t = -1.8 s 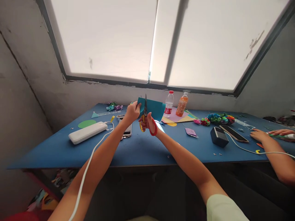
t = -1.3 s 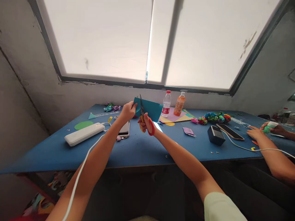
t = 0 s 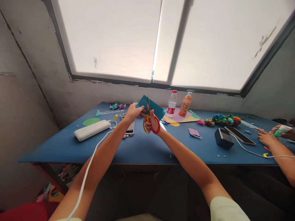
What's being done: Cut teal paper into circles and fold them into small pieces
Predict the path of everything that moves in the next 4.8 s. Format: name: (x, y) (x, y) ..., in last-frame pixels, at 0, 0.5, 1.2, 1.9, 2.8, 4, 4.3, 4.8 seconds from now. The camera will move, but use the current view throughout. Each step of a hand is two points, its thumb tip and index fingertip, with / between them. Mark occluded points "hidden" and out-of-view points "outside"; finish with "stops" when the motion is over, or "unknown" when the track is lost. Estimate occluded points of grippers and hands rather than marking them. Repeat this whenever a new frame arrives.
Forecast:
folded teal paper sheet: (150, 107) (145, 107) (148, 108) (147, 109) (146, 112) (139, 114) (139, 115) (137, 118)
left hand: (146, 105)/(144, 107) (140, 101)/(142, 105) (145, 106)/(143, 110) (145, 107)/(142, 111) (144, 108)/(141, 112) (142, 108)/(141, 112) stops
right hand: (154, 108)/(146, 120) (152, 112)/(144, 123) (154, 109)/(142, 119) (153, 111)/(142, 121) (150, 114)/(144, 122) stops

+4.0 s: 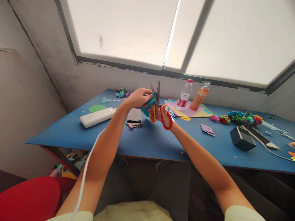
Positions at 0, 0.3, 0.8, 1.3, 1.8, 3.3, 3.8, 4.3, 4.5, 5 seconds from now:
red and yellow scissors: (158, 106) (157, 106) (158, 107) (158, 106) (159, 106) (172, 123) stops
folded teal paper sheet: (150, 104) (150, 104) (147, 107) (148, 108) (150, 109) (158, 113) (156, 118) (154, 123) (155, 119) (158, 117)
left hand: (154, 96)/(152, 101) (154, 97)/(152, 101) (154, 97)/(152, 100) (153, 99)/(150, 102) (155, 105)/(147, 107) (157, 101)/(157, 105) unknown
right hand: (166, 103)/(150, 112) (166, 102)/(150, 112) (165, 103)/(152, 114) (163, 101)/(154, 113) (162, 100)/(156, 113) (167, 113)/(168, 114) (169, 93)/(167, 94) (185, 119)/(184, 118) (182, 120)/(181, 118) (183, 122)/(184, 121)

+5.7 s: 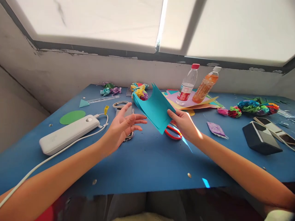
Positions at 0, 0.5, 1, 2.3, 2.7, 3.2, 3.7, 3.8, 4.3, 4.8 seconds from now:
red and yellow scissors: (172, 131) (172, 131) (166, 125) (167, 118) (161, 125) (156, 134) (161, 132) (169, 121) (168, 123) (176, 123)
folded teal paper sheet: (156, 109) (136, 115) (128, 113) (119, 108) (112, 104) (118, 109) (129, 134) (132, 140) (120, 103) (132, 109)
left hand: (140, 116)/(135, 103) (148, 125)/(143, 133) (143, 122)/(134, 130) (136, 115)/(130, 128) (131, 113)/(129, 125) (137, 118)/(132, 133) unknown
right hand: (167, 112)/(168, 120) (166, 116)/(167, 120) (166, 127)/(173, 129) (165, 123)/(172, 116) (168, 124)/(155, 136) (169, 139)/(146, 140) (173, 135)/(151, 140) (178, 120)/(157, 132) (174, 120)/(155, 134) (172, 123)/(162, 125)

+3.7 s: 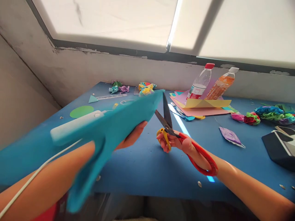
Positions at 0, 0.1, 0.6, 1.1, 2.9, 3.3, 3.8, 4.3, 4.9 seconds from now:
red and yellow scissors: (171, 132) (181, 121) (179, 123) (188, 123) (173, 124) (173, 126) (173, 126) (178, 136) (177, 131)
folded teal paper sheet: (136, 132) (139, 138) (129, 98) (141, 106) hidden (153, 156) (152, 154) (155, 116) (152, 113)
right hand: (186, 136)/(160, 140) (192, 119)/(166, 132) (187, 120)/(163, 134) (184, 122)/(171, 125) (171, 129)/(176, 127) (171, 130)/(177, 128) (171, 130)/(179, 130) (170, 131)/(175, 130) (181, 121)/(171, 114)

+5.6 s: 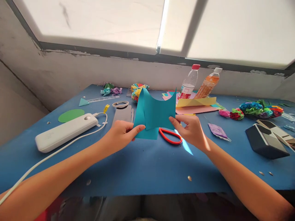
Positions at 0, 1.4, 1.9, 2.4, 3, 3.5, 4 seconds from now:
red and yellow scissors: (169, 136) (160, 123) (165, 129) (167, 121) (165, 110) (157, 130) (156, 133)
folded teal paper sheet: (154, 114) (156, 141) (133, 111) (126, 109) (120, 91) (105, 94) (106, 94)
left hand: (145, 127)/(129, 140) (151, 144)/(157, 135) (135, 110)/(134, 119) (126, 106)/(121, 118) (134, 95)/(133, 100) (128, 94)/(130, 115) (131, 101)/(133, 115)
right hand: (169, 119)/(181, 130) (169, 130)/(161, 124) (173, 132)/(169, 129) (173, 125)/(170, 121) (177, 113)/(154, 119) (164, 135)/(145, 142) (159, 137)/(142, 144)

